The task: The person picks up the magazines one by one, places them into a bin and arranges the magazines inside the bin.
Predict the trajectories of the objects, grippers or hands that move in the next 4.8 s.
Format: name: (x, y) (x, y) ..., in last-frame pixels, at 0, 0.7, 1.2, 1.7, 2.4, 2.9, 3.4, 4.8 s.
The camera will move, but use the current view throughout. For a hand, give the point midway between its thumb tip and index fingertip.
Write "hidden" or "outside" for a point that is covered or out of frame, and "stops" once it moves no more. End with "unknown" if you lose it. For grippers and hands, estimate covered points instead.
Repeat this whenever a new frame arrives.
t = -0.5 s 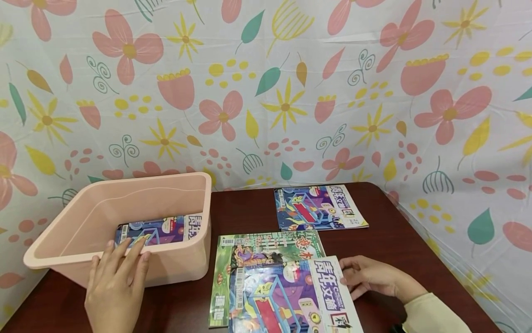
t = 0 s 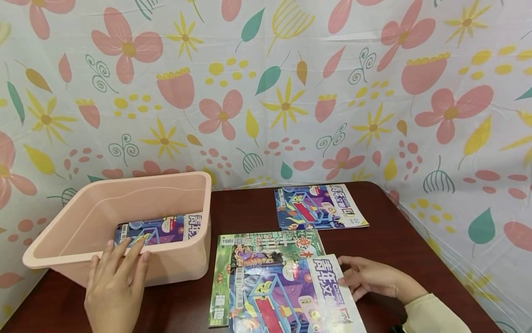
purple illustrated magazine: (293, 301) (293, 298) (292, 295) (292, 290) (293, 284) (294, 269) (294, 242) (276, 202)
right hand: (344, 276) (342, 273) (340, 271) (340, 266) (341, 258) (344, 249) (350, 237) (338, 204)

